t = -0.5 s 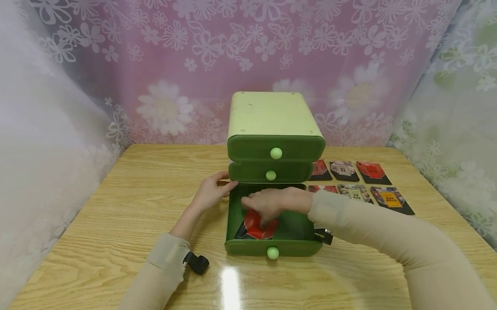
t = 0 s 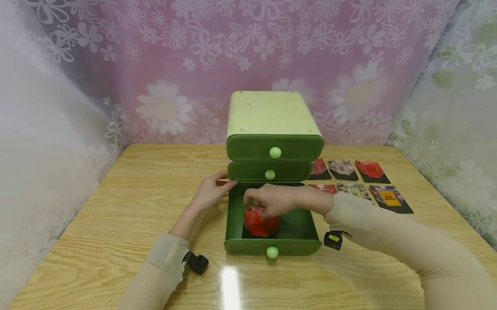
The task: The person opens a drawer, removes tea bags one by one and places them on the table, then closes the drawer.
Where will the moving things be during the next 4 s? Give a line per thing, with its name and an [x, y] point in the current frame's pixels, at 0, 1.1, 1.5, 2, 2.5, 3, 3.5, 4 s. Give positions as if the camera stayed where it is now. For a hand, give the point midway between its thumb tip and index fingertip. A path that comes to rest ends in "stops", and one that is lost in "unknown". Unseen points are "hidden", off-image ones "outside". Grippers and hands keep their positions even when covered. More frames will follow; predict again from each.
red and black tea bag: [261, 223] [317, 202] [347, 211] [345, 230] [340, 231] stops
right hand: [259, 213] [321, 189] [346, 196] [343, 214] [336, 213] [337, 213] [337, 202] [318, 209]

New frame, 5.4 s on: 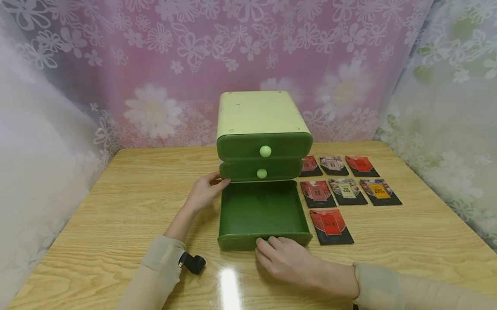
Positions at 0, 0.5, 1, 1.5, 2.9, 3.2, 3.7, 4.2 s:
green drawer with round knob: [263, 219] [263, 217] [263, 211] [263, 204] [262, 198] [262, 195] [261, 192] hidden
right hand: [265, 251] [265, 246] [265, 233] [266, 221] [264, 209] [262, 205] [264, 199] unknown

